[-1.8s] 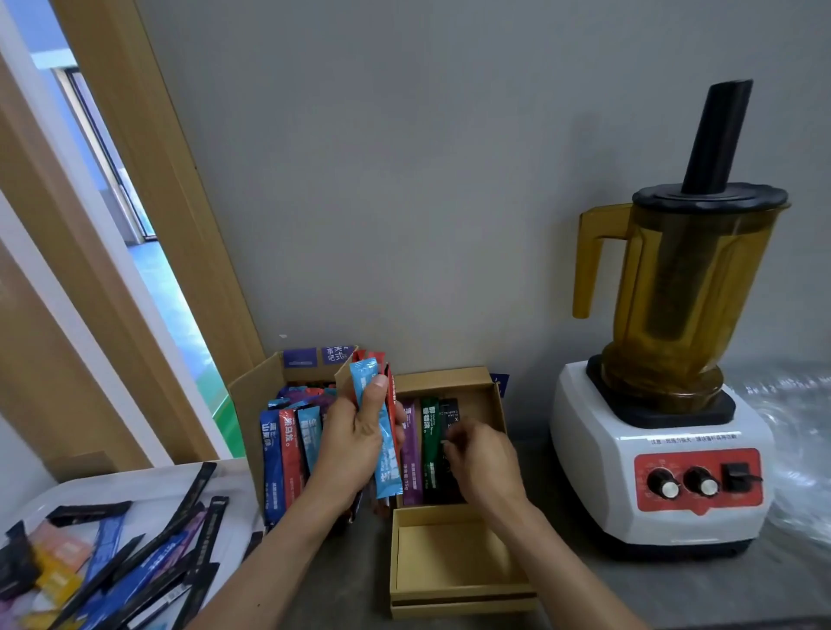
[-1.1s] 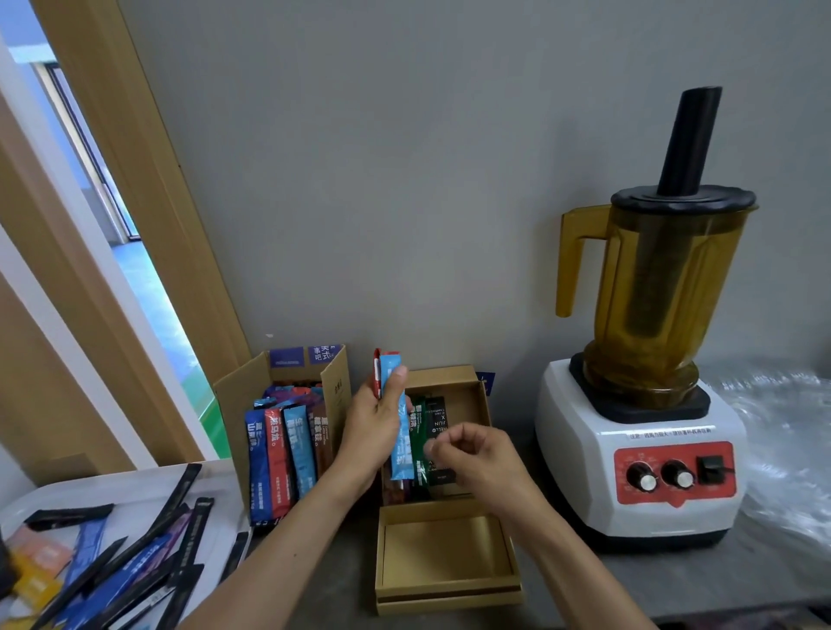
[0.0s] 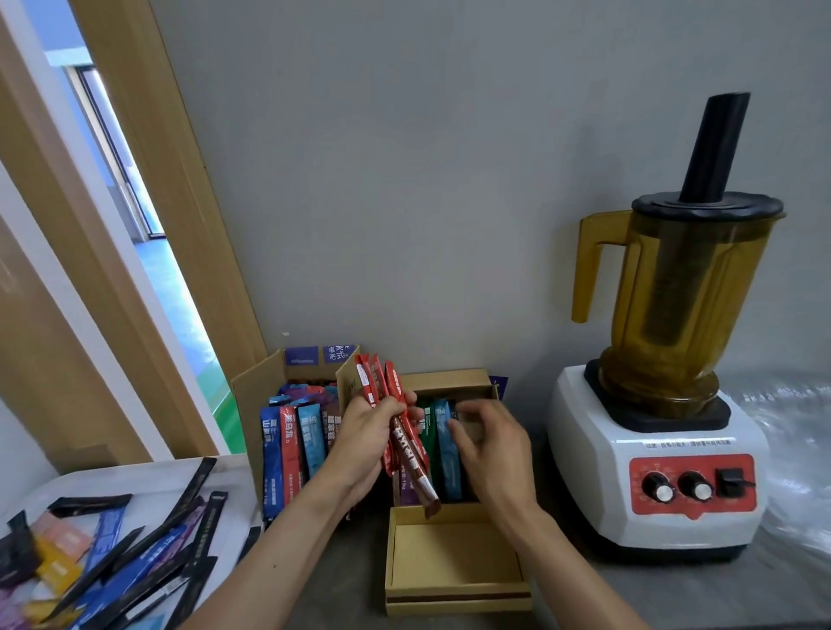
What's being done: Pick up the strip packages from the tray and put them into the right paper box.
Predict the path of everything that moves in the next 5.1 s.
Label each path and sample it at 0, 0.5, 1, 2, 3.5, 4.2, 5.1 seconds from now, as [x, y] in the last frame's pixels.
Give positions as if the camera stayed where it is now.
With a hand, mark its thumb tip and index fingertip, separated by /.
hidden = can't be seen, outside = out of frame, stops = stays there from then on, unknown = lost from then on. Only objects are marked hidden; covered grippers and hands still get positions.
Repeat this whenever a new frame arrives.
brown strip packet: [414, 461] [432, 430] [453, 410] [476, 417] [459, 444] stops
red strip packet: [383, 396] [396, 368] [414, 406] [413, 410] [491, 407] [481, 418] [481, 418]
coral pink strip packet: hidden [386, 365] [404, 399] [403, 403] [409, 413] [424, 417] [446, 430]
red strip packet: [367, 390] [381, 375] [397, 396] [394, 401] stops
left hand: [401, 403]/[412, 396] [412, 373]/[415, 380] [436, 399]/[422, 388] [434, 412]/[416, 397] [444, 429]/[424, 401] [423, 407]/[421, 391] [449, 401]/[429, 404]
right hand: [451, 424]/[456, 411] [448, 472]/[454, 453] [446, 456]/[454, 451] [473, 404]/[486, 385] [521, 400]/[514, 394] [447, 431]/[455, 433] [455, 454]/[449, 448]

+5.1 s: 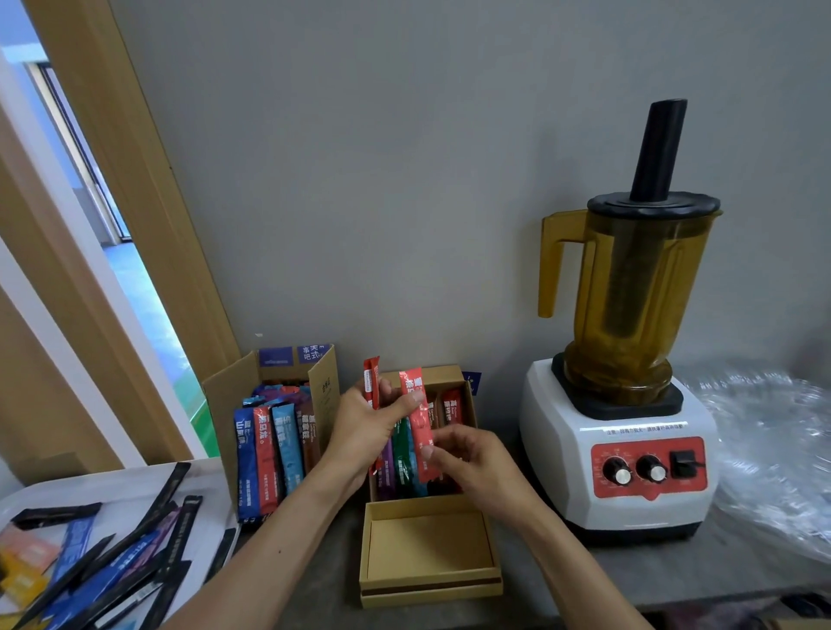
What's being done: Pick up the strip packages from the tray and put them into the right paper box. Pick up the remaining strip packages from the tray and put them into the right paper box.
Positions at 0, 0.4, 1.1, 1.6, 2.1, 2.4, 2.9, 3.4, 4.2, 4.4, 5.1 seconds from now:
coral pink strip packet: [419, 425] [438, 429] [449, 427] [452, 433] stops
red strip packet: [373, 400] [387, 417] [402, 419] [414, 421] [425, 435] [421, 442] [415, 442] stops
bunch of multicolored strip packets: [29, 561] [29, 561] [29, 561] [29, 561] [29, 561] [29, 561] [29, 561] [29, 561] [29, 561] [95, 563] [60, 561]
left hand: [421, 397]/[402, 400] [382, 384]/[400, 383] [399, 400]/[390, 381] [421, 425]/[417, 399] [419, 453]/[423, 429] [418, 466]/[421, 429] [388, 439]/[392, 425] [110, 508]/[112, 505] [68, 564]/[99, 545] [43, 546]/[92, 534] [25, 531]/[38, 523]
right hand: [427, 448]/[422, 442] [443, 438]/[455, 434] [436, 435]/[445, 427] [428, 464]/[431, 444] [427, 470]/[424, 449] [431, 500]/[427, 479] [407, 454]/[415, 446] [174, 510]/[186, 496] [195, 513]/[166, 514] [150, 520]/[135, 525] [131, 543]/[169, 538]

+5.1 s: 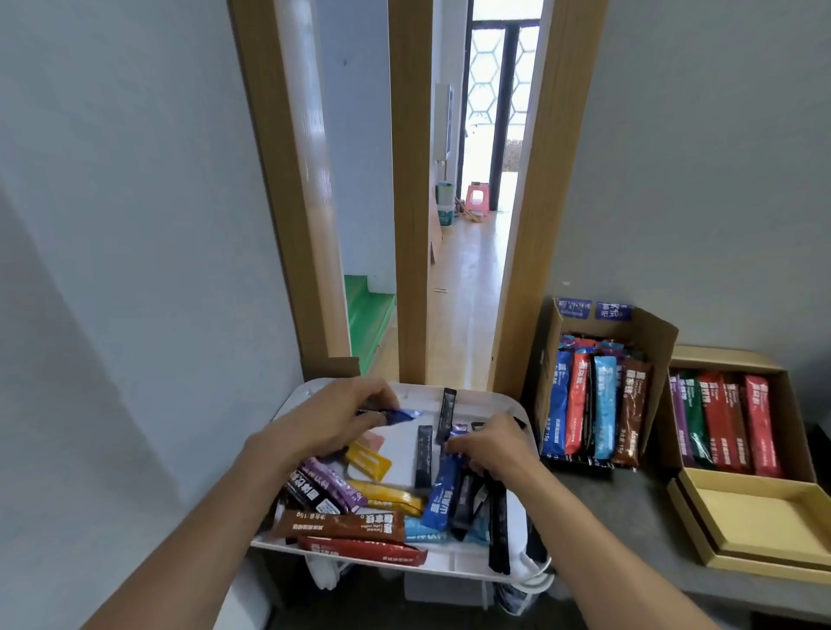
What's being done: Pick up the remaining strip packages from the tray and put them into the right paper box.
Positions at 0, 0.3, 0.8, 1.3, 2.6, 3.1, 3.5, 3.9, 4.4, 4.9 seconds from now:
dark blue strip packet: [445, 483] [442, 464] [476, 428] [384, 488] [390, 457] [442, 439] [408, 476] [448, 431] [539, 417] [775, 424]
dark purple strip packet: [458, 435] [453, 411] [450, 389] hidden hidden hidden hidden hidden hidden hidden
red strip packet: [364, 549] [364, 549] [364, 549] [365, 551] hidden [421, 431] [403, 498] [430, 422] [509, 399] [705, 404]
brown strip packet: [340, 525] [340, 525] [340, 525] [335, 526] hidden [410, 429] [399, 502] [418, 405] [501, 362] [696, 349]
yellow strip packet: [383, 496] [383, 496] [383, 496] hidden [368, 497] [401, 430] [409, 511] [414, 413] [501, 389] [711, 387]
light blue strip packet: [428, 530] [428, 530] [428, 530] [428, 530] [428, 530] [428, 530] [423, 527] [394, 435] [471, 392] [651, 396]
bunch of multicolored strip packets: [367, 448] [365, 446] [370, 436] [326, 370] [319, 430] [297, 427] [320, 448] [288, 435] [410, 414] [554, 406]
coral pink strip packet: hidden hidden hidden hidden [311, 500] [314, 489] [317, 504] [300, 454] [449, 435] [612, 415]
left hand: [385, 416]/[398, 412] [352, 438]/[369, 420] [381, 448]/[389, 433] [331, 337]/[333, 339] [331, 461]/[333, 431] [326, 429]/[302, 428] [335, 487]/[305, 455] [321, 438]/[290, 437] [482, 430]/[456, 386] [648, 433]/[612, 384]
right hand: [442, 449]/[466, 452] [444, 422]/[457, 437] [460, 383]/[454, 396] [341, 543]/[365, 492] [385, 505]/[387, 448] [395, 440]/[409, 414] [403, 543]/[406, 476] [392, 420]/[409, 412] [482, 375]/[483, 376] [690, 384]/[681, 367]

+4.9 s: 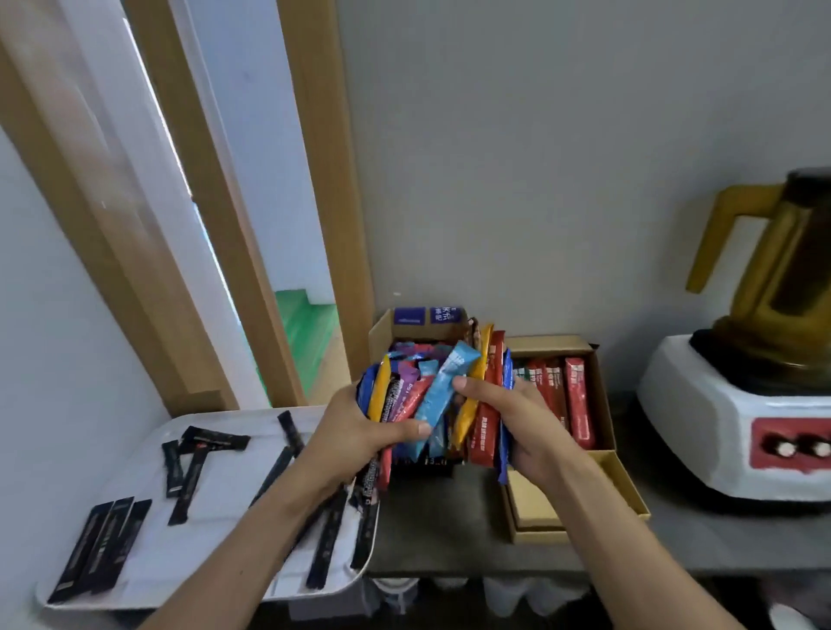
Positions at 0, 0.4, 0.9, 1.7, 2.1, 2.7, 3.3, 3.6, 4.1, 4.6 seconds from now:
dark blue strip packet: [505, 416] [608, 385] [578, 366] [621, 384] [591, 361] [619, 386] [629, 395] [633, 373] [650, 347] [648, 362]
red strip packet: [488, 399] [585, 378] [561, 360] [601, 369] [571, 357] [598, 372] [601, 387] [612, 359] [640, 329] [638, 347]
brown strip packet: [473, 351] [631, 331] [592, 334] [627, 324] [608, 334] [628, 341] [620, 360] [625, 379] [650, 352] [640, 332]
yellow strip packet: [473, 386] [689, 362] [633, 346] [710, 348] [655, 365] [696, 407] stops
light blue strip packet: [438, 399] [544, 393] [544, 387] [560, 411] [570, 426] stops
bunch of multicolored strip packets: [383, 416] [485, 411] [465, 411] [539, 398] [514, 400] [537, 386] [522, 356] [526, 365] [540, 394] [505, 356]
coral pink strip packet: [401, 422] [499, 422] [485, 419] [556, 407] [537, 418] [562, 410] [548, 377] [545, 377] [554, 413] [531, 368]
left hand: [426, 436]/[408, 392] [530, 432]/[495, 388] [511, 403]/[463, 374] [588, 397]/[545, 370] [547, 382]/[521, 372] [581, 379]/[539, 352] [552, 348]/[534, 341] [560, 357]/[536, 347] [581, 407]/[548, 370] [536, 347]/[521, 334]
right hand: [455, 386]/[460, 369] [556, 353]/[567, 345] [534, 343]/[555, 338] [579, 354]/[570, 345] [546, 339]/[561, 340] [581, 350]/[567, 347] [577, 375]/[579, 367] [592, 341]/[590, 341] [617, 307]/[627, 315] [629, 324]/[630, 327]

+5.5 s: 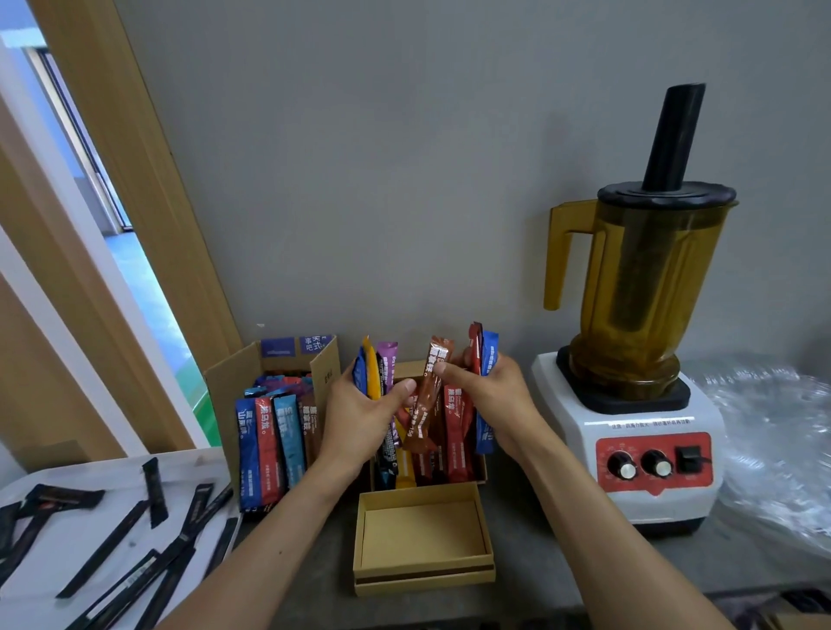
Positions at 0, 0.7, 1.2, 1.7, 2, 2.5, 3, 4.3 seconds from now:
dark blue strip packet: [487, 392] [493, 362] [489, 390] [482, 378] [496, 371] [491, 374] [489, 394] [483, 418]
dark purple strip packet: hidden hidden hidden hidden [496, 316] [469, 335] [468, 357] [451, 388]
red strip packet: [473, 379] [480, 348] [477, 379] [477, 370] [464, 368] [462, 399] [458, 446] [458, 446]
brown strip packet: [428, 394] [439, 385] [440, 443] [440, 443] [440, 443] [440, 443] hidden hidden
bunch of multicolored strip packets: [378, 396] [380, 395] [372, 390] [413, 401] [407, 401] [374, 378] [369, 377] [379, 395]
coral pink strip packet: [403, 416] [407, 434] [403, 430] [424, 449] [413, 446] [411, 419] [413, 419] [415, 408]
left hand: [410, 380]/[396, 382] [423, 385]/[402, 382] [407, 376]/[395, 378] [464, 411]/[436, 381] [452, 408]/[422, 380] [414, 367]/[391, 371] [398, 370]/[398, 377] [418, 385]/[402, 375]
right hand: [439, 363]/[447, 364] [450, 329]/[459, 331] [445, 352]/[460, 368] [444, 330]/[453, 354] [456, 326]/[468, 337] [443, 339]/[460, 355] [440, 368]/[449, 365] [423, 408]/[427, 398]

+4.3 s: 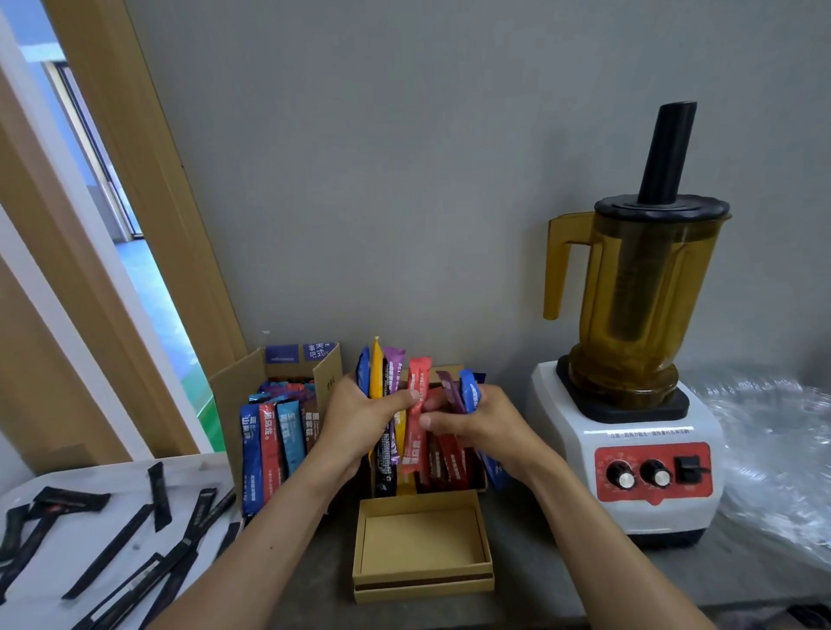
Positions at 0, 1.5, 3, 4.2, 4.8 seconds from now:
dark blue strip packet: [483, 426] [470, 421] [464, 432] [462, 405] [441, 370]
dark purple strip packet: [452, 396] [441, 403] [432, 418] hidden hidden
bunch of multicolored strip packets: [380, 403] [383, 385] [373, 382] [384, 407] [363, 387]
coral pink strip packet: [415, 416] [423, 428] [419, 442] stops
left hand: [419, 393]/[403, 383] [414, 373]/[395, 379] [406, 371]/[392, 365] [423, 403]/[408, 395] [398, 374]/[392, 368]
right hand: [424, 416]/[428, 406] [417, 408]/[424, 401] [413, 413]/[414, 401] [468, 344]/[445, 386] [472, 353]/[451, 353]

